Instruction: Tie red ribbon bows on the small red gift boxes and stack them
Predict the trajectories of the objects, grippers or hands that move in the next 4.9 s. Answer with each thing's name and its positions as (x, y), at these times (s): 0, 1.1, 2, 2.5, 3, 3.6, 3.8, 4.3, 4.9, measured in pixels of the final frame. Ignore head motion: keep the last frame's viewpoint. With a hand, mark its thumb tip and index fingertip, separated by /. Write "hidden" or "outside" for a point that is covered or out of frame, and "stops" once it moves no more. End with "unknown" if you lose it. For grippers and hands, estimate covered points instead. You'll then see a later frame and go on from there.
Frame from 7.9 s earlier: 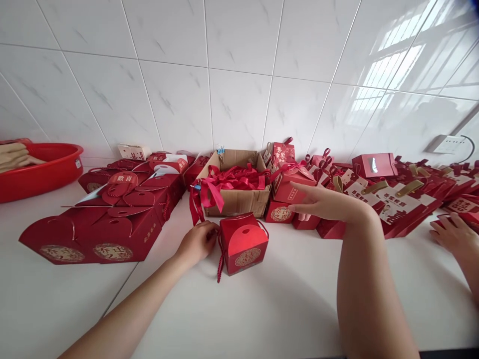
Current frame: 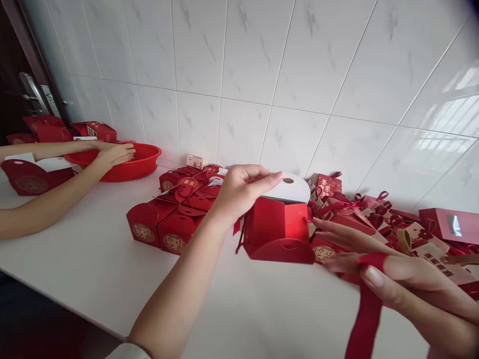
small red gift box with cord handle: (278, 227) (367, 294) (328, 309) (328, 294) (320, 287) (278, 275) (275, 273) (281, 274) (282, 276)
red satin ribbon: hidden outside (393, 292) (395, 287) (402, 297) (387, 331) (353, 336) (348, 340) (352, 332)
left hand: (284, 175)/(281, 189) (302, 236)/(290, 253) unknown

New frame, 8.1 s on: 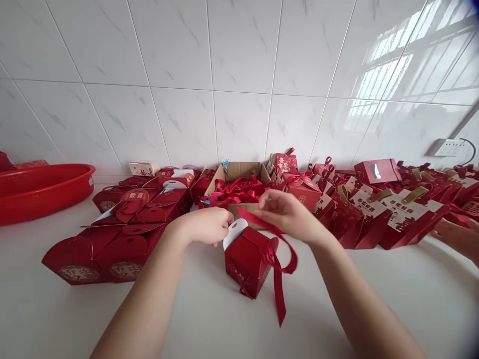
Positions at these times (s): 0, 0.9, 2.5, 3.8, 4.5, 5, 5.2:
small red gift box with cord handle: (249, 259) (247, 261) (247, 261) (257, 277) stops
red satin ribbon: (283, 249) (272, 257) (223, 206) (246, 248) (253, 247) stops
left hand: (227, 235)/(227, 236) (223, 236)/(228, 237) (168, 154)/(173, 155) (212, 177)/(222, 175) (223, 180)/(225, 169) (234, 176)/(242, 166) (250, 190)/(262, 170)
right hand: (259, 214)/(264, 213) (246, 224)/(252, 224) (268, 264)/(282, 261) (292, 218)/(299, 216) (296, 199)/(285, 188) (295, 189)/(283, 200) (275, 207)/(266, 219)

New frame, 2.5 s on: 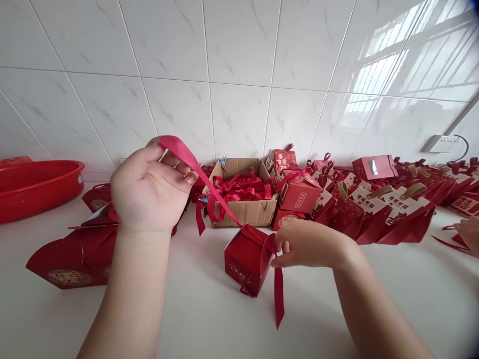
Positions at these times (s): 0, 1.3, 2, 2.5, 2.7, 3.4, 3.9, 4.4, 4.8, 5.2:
small red gift box with cord handle: (249, 260) (261, 280) stops
red satin ribbon: (223, 204) (249, 249) (257, 249) (259, 249) (261, 248) (263, 249) (262, 251) stops
left hand: (160, 148)/(165, 149) (210, 173)/(221, 171) (223, 176)/(226, 164) (235, 172)/(245, 160) (254, 187)/(268, 164) (272, 206)/(275, 207) (248, 196)/(250, 208) (213, 246)/(210, 248) (216, 239)/(209, 244) (218, 218)/(209, 235)
right hand: (270, 262)/(285, 260) (296, 216)/(303, 213) (302, 196)/(289, 184) (301, 185)/(288, 197) (281, 205)/(271, 218) (282, 200)/(267, 203) (305, 179)/(302, 197) (305, 234)/(325, 243) (308, 223)/(327, 236) (314, 190)/(321, 206)

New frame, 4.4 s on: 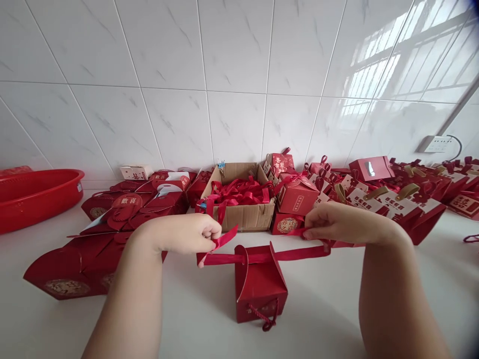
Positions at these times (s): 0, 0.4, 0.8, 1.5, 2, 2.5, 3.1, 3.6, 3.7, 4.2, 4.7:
small red gift box with cord handle: (260, 284) (260, 284) (260, 284) (260, 284) (260, 284) (259, 275) (256, 278) (257, 275) (259, 275) (264, 270) (262, 275)
red satin ribbon: (257, 257) (258, 255) (257, 258) (257, 258) (257, 254) (258, 248) (256, 248) (257, 248) (258, 248) (262, 246) (263, 249)
left hand: (212, 253)/(209, 254) (215, 245)/(208, 250) (217, 224)/(208, 242) (232, 178)/(232, 180) (232, 176)/(228, 177) (232, 175)/(229, 176) (227, 173)/(224, 175) (231, 172)/(228, 174) (230, 172)/(226, 174) (228, 173)/(226, 174) (233, 173)/(231, 177)
right hand: (303, 238)/(323, 247) (306, 228)/(325, 240) (310, 195)/(318, 210) (305, 176)/(300, 185) (306, 175)/(299, 179) (311, 173)/(305, 177) stops

